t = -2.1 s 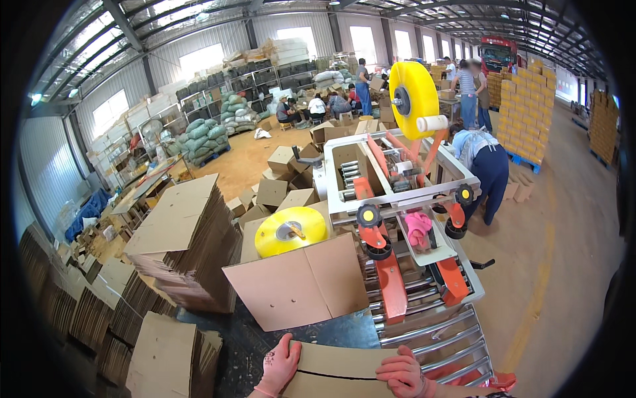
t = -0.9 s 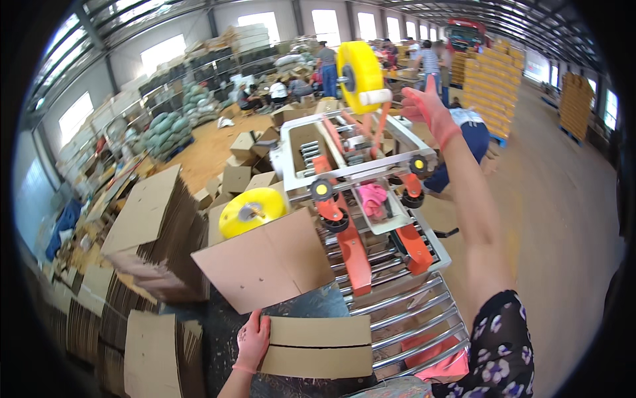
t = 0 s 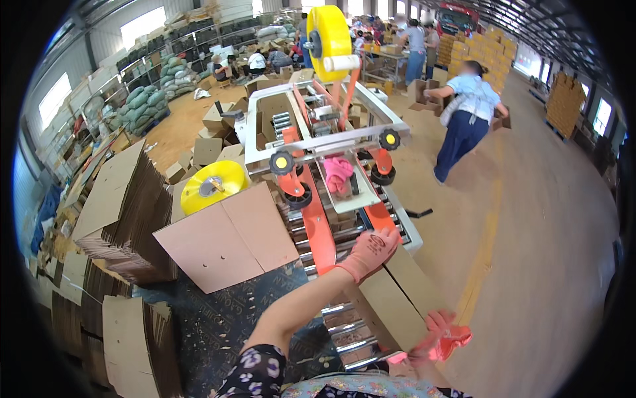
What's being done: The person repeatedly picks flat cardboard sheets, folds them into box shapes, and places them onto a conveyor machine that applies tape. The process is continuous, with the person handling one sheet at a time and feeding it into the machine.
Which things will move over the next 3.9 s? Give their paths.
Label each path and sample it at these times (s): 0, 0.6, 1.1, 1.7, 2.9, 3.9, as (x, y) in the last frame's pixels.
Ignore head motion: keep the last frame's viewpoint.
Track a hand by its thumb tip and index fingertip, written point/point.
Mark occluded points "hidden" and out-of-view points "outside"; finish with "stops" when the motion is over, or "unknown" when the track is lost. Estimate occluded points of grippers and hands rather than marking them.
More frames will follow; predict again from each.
brown cardboard box: (396, 301) (344, 217) hidden hidden hidden hidden
brown cardboard box: (229, 239) (232, 245) (248, 333) (289, 352) (356, 235) hidden
left hand: (393, 244)/(391, 229) (206, 239)/(195, 227) (241, 347)/(228, 329) (266, 356)/(260, 362) (340, 287)/(340, 275) (166, 383)/(171, 376)
right hand: (417, 322)/(418, 310) (310, 302)/(306, 294) (249, 342)/(233, 319) outside (365, 245)/(370, 235) (182, 304)/(182, 304)

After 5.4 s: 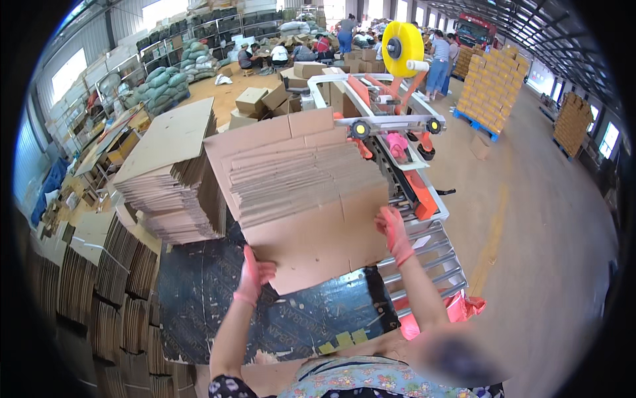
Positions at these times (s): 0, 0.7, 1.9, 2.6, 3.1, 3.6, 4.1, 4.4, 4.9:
stack of flat cardboard sheets: (303, 214) (327, 184) stops
brown cardboard box: hidden (326, 236) (382, 273) (390, 281) (452, 240) (423, 179) hidden hidden hidden
brown cardboard box: hidden hidden (326, 230) (326, 230) (326, 230) (322, 226) (328, 254) (382, 278) (382, 291)
left hand: (248, 247)/(267, 257) (262, 264)/(248, 252) (345, 308)/(346, 300) (338, 282)/(318, 273) (430, 212)/(420, 212) (340, 243)/(335, 234) (274, 240)/(252, 232) (352, 297)/(345, 304) (336, 284)/(327, 266)
right hand: (385, 207)/(383, 206) (328, 224)/(328, 204) (380, 316)/(378, 320) (408, 286)/(397, 281) (470, 271)/(466, 266) (341, 211)/(343, 187) (353, 282)/(352, 273) (399, 313)/(403, 317) (419, 303)/(411, 285)

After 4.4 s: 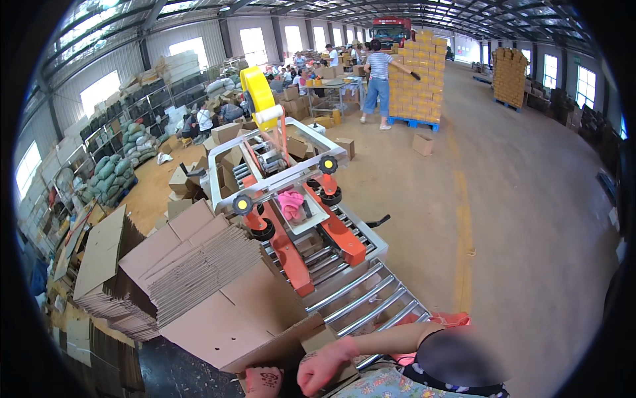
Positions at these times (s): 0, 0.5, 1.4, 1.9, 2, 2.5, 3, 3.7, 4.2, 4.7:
brown cardboard box: (293, 358) (295, 372) (318, 239) hidden hidden hidden hidden hidden hidden hidden
brown cardboard box: (237, 316) (237, 316) (228, 318) (282, 364) (281, 362) (299, 364) (330, 253) hidden hidden hidden
brown cardboard box: hidden hidden hidden (230, 314) (230, 314) (230, 314) (230, 314) (236, 348) (271, 368) (280, 369)
left hand: (278, 375)/(273, 383) (250, 370)/(234, 355) (205, 327)/(191, 316) (259, 375)/(249, 374) (274, 377)/(264, 378) (247, 358)/(226, 341) (353, 259)/(352, 246) (183, 333)/(166, 326) (222, 354)/(220, 365) (261, 381)/(255, 363)
right hand: (309, 396)/(320, 396) (349, 372)/(332, 357) (226, 308)/(212, 289) (325, 397)/(334, 383) (295, 396)/(305, 394) (351, 364)/(337, 350) (355, 274)/(359, 260) (286, 373)/(285, 366) (298, 394)/(302, 387) (284, 356)/(271, 352)

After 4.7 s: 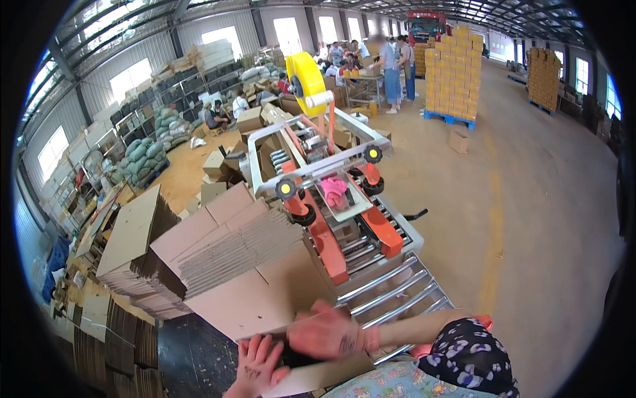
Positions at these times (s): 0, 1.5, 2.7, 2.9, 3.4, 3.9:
brown cardboard box: (260, 294) (260, 340) (360, 242) (350, 240) hidden hidden
brown cardboard box: hidden hidden (249, 303) (249, 303) (265, 338) (310, 353)
left hand: (286, 372)/(283, 353) (213, 324)/(192, 326) (378, 246)/(377, 234) (289, 308)/(285, 302) (214, 316)/(190, 312) (299, 383)/(295, 360)
right hand: (312, 347)/(300, 342) (327, 363)/(314, 363) (383, 261)/(384, 251) (291, 279)/(284, 260) (334, 363)/(333, 357) (316, 348)/(307, 340)

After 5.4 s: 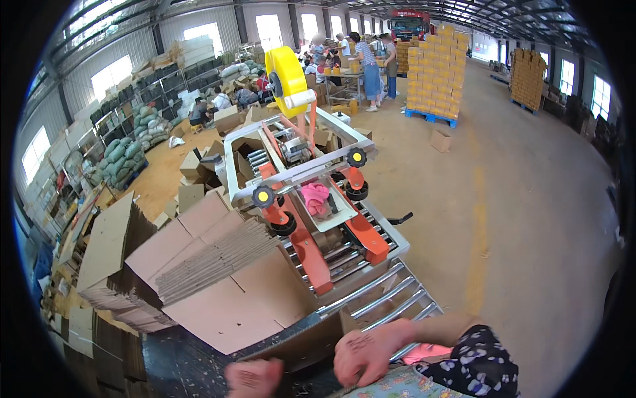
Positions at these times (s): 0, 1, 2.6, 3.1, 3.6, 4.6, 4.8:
brown cardboard box: (298, 358) (390, 285) hidden hidden hidden hidden hidden
brown cardboard box: (241, 300) (241, 300) (311, 369) (387, 288) (348, 233) hidden hidden
brown cardboard box: hidden hidden (245, 295) (245, 295) (243, 292) (321, 367) (332, 353)
left hand: (266, 356)/(259, 363) (376, 249)/(371, 241) (279, 366)/(264, 348) (375, 240)/(371, 233) (231, 302)/(221, 292) (281, 382)/(261, 359) (293, 334)/(278, 318)
right hand: (357, 383)/(356, 377) (416, 308)/(419, 295) (360, 360)/(346, 347) (409, 311)/(412, 299) (239, 285)/(231, 267) (318, 353)/(311, 334) (381, 356)/(373, 345)

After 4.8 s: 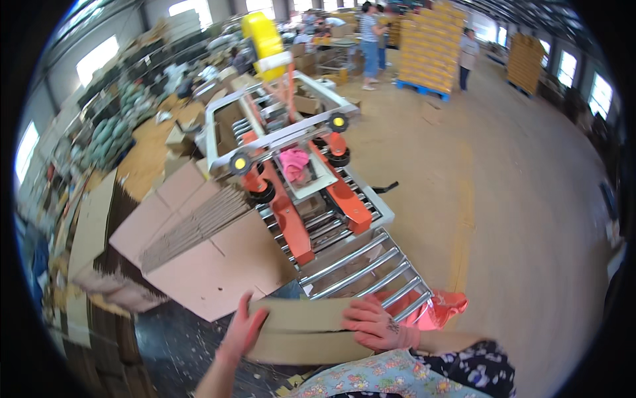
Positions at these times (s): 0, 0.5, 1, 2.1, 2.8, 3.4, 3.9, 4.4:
brown cardboard box: (306, 330) (329, 222) (306, 201) hidden hidden hidden hidden hidden
brown cardboard box: (221, 266) (221, 266) (227, 291) (345, 294) (324, 203) hidden hidden hidden
brown cardboard box: hidden hidden hidden (215, 259) (213, 262) (278, 327) (288, 345) (343, 259)
left hand: (269, 310)/(255, 293) (326, 243)/(322, 231) (189, 289)/(179, 278) (316, 263)/(304, 246) (213, 271)/(198, 257) (259, 345)/(251, 345) (257, 338)/(240, 319) (338, 213)/(339, 210)
right hand: (359, 333)/(351, 321) (344, 232)/(349, 220) (230, 312)/(227, 305) (398, 306)/(391, 297) (210, 247)/(202, 229) (303, 371)/(319, 355) (336, 339)/(326, 320) (393, 268)/(393, 260)

